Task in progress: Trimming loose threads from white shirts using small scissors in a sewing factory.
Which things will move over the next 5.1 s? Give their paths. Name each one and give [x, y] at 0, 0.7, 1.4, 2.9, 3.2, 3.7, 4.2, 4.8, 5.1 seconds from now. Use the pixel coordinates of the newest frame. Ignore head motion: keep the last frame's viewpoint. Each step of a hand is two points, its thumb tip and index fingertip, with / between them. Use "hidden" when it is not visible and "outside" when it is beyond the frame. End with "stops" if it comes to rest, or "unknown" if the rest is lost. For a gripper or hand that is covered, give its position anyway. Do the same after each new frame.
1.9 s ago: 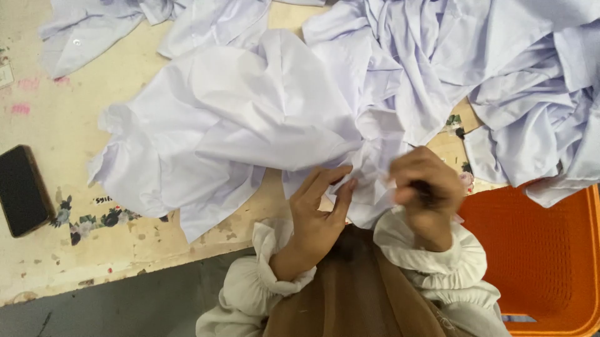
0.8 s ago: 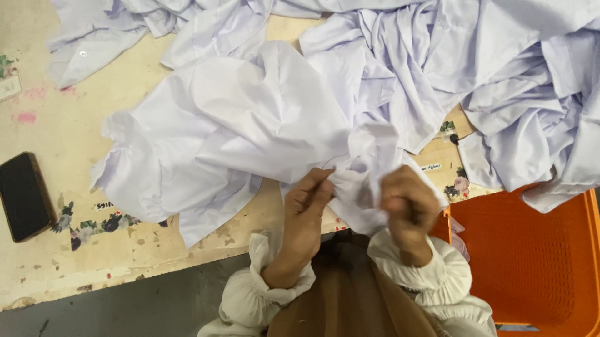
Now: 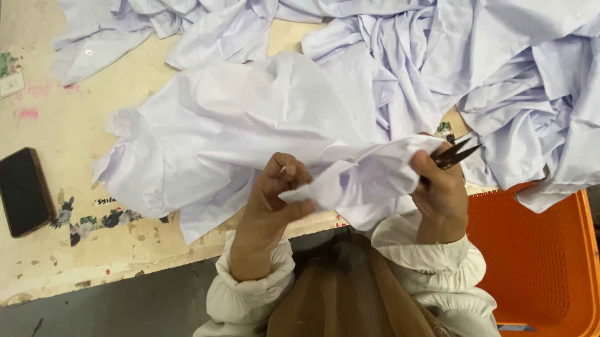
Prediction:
white shirt: [258, 140] [260, 139] [263, 131] [266, 134] [261, 126] [264, 122] [259, 122] [262, 119] [263, 119]
small black thread snips: [450, 156] [445, 140] [430, 169] [470, 144] [420, 180] [441, 171] [463, 141] [407, 143] [406, 143]
left hand: [316, 204]/[294, 174] [297, 171]/[282, 162] [394, 249]/[403, 233] [401, 156]/[392, 156] [390, 147]/[392, 140] [380, 134]/[386, 136] [392, 153]/[396, 154] [377, 145]/[383, 141] [376, 144]/[380, 140]
right hand: [415, 149]/[417, 160] [420, 140]/[410, 142] [400, 151]/[404, 149] [434, 111]/[446, 116] [398, 122]/[399, 128] [393, 149]/[412, 133] [422, 132]/[415, 147] [408, 141]/[408, 135] [405, 138]/[408, 135]

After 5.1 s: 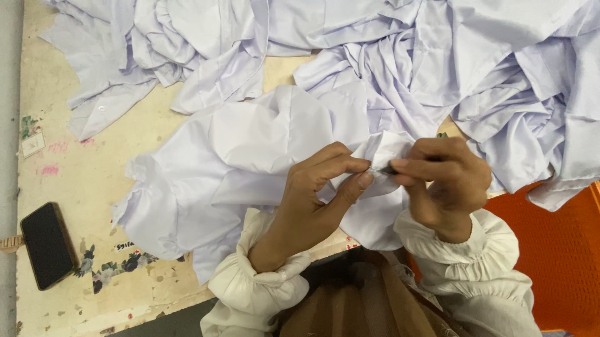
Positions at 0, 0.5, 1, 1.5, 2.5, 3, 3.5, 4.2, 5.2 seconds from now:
small black thread snips: [398, 169] [461, 165] [438, 165] [409, 187] [416, 153] [444, 167] [475, 167] [376, 197] [390, 186]
left hand: [369, 176]/[373, 171] [308, 131]/[322, 131] [345, 131]/[356, 133] [368, 177]/[343, 123] [338, 182]/[344, 124] [342, 179]/[327, 118] [330, 169]/[327, 103] [347, 190]/[335, 123] [351, 182]/[339, 122]
right hand: [396, 165]/[399, 162] [430, 140]/[425, 145] [415, 157]/[394, 157] [362, 167]/[370, 158] [385, 155]/[382, 164] [410, 173]/[405, 179] [445, 139]/[442, 141] [352, 169]/[359, 173] [372, 155]/[378, 165]

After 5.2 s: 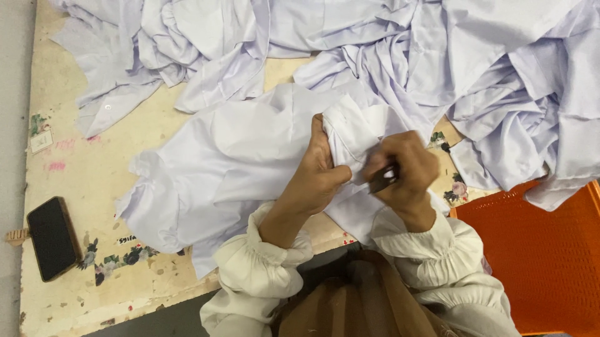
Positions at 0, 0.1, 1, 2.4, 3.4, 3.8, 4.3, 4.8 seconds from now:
small black thread snips: [384, 178] [426, 147] [393, 175] [390, 207] [416, 185] [390, 230] [400, 185] [393, 192]
left hand: [347, 175]/[336, 117] [341, 175]/[328, 114] [348, 186]/[309, 173] [326, 157]/[321, 150] [305, 161]/[314, 163] [349, 172]/[348, 155] [367, 190]/[344, 167] [360, 185]/[326, 185]
right hand: [367, 148]/[373, 158] [423, 116]/[421, 122] [357, 164]/[358, 157] [366, 203]/[377, 176] [381, 175]/[380, 166] [350, 223]/[345, 225] [363, 170]/[371, 168] [364, 173]/[365, 177]

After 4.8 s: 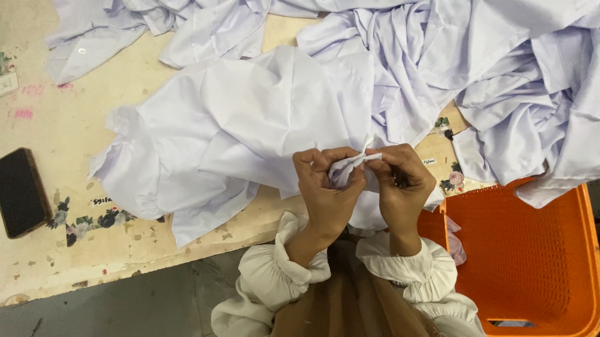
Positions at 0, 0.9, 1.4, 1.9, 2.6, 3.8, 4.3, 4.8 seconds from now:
white shirt: [246, 133] [247, 135] [247, 135] [267, 140] [269, 137] [332, 136] [280, 22] [348, 77]
small black thread snips: [398, 178] [460, 188] [421, 179] [510, 156] [489, 155] hidden hidden hidden
left hand: [363, 166]/[327, 163] [340, 139]/[323, 127] [391, 182]/[365, 137] [326, 155]/[327, 162] [335, 173]/[341, 179] [192, 201]/[188, 185] outside [298, 241]/[297, 230]
right hand: [369, 153]/[370, 158] [434, 181]/[420, 154] [383, 165]/[387, 161] [489, 138]/[472, 146] [459, 143]/[466, 138] [546, 116]/[555, 110] unknown

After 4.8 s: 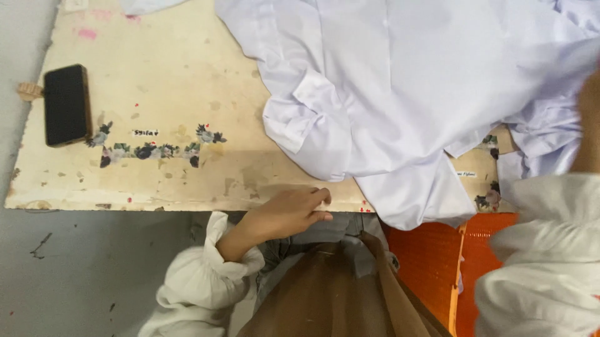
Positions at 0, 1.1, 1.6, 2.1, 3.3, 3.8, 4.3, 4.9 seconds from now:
white shirt: [412, 70] [377, 100] [374, 112] [375, 133] [439, 115] [444, 116] [436, 115] [426, 110]
small black thread snips: hidden [297, 109] [385, 170] [392, 221] [459, 260] [412, 210] [425, 217] [421, 205]
left hand: [332, 211]/[329, 204] [303, 306]/[315, 293] [326, 225]/[349, 216] [335, 196]/[336, 205] [367, 197]/[350, 168] [379, 203]/[358, 172] [380, 203]/[356, 172] [373, 205]/[342, 168]
right hand: [584, 51]/[574, 55] [295, 110]/[296, 99] [366, 154]/[359, 155] [369, 206]/[360, 215] [408, 271]/[430, 248] [402, 211]/[411, 199] [413, 211]/[418, 204] [412, 205]/[421, 192]

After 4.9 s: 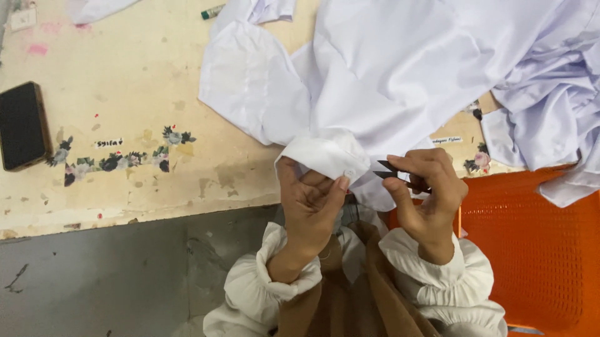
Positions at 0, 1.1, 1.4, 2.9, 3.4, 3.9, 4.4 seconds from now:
white shirt: [384, 70] [381, 71] [382, 73] [383, 74] [386, 85] [381, 88] [383, 79]
small black thread snips: [396, 173] [416, 182] [434, 194] [404, 182] [403, 179] [384, 182] [414, 186]
left hand: [346, 182]/[309, 149] [348, 181]/[309, 138] [351, 184]/[309, 138] [344, 176]/[330, 141] [357, 174]/[355, 151] [354, 177]/[356, 159] [354, 177]/[343, 158]
right hand: [385, 175]/[394, 160] [391, 195]/[414, 153] [409, 176]/[405, 176] [366, 167]/[369, 169] [395, 188]/[392, 168] [374, 188]/[377, 172] [383, 168]/[385, 171]

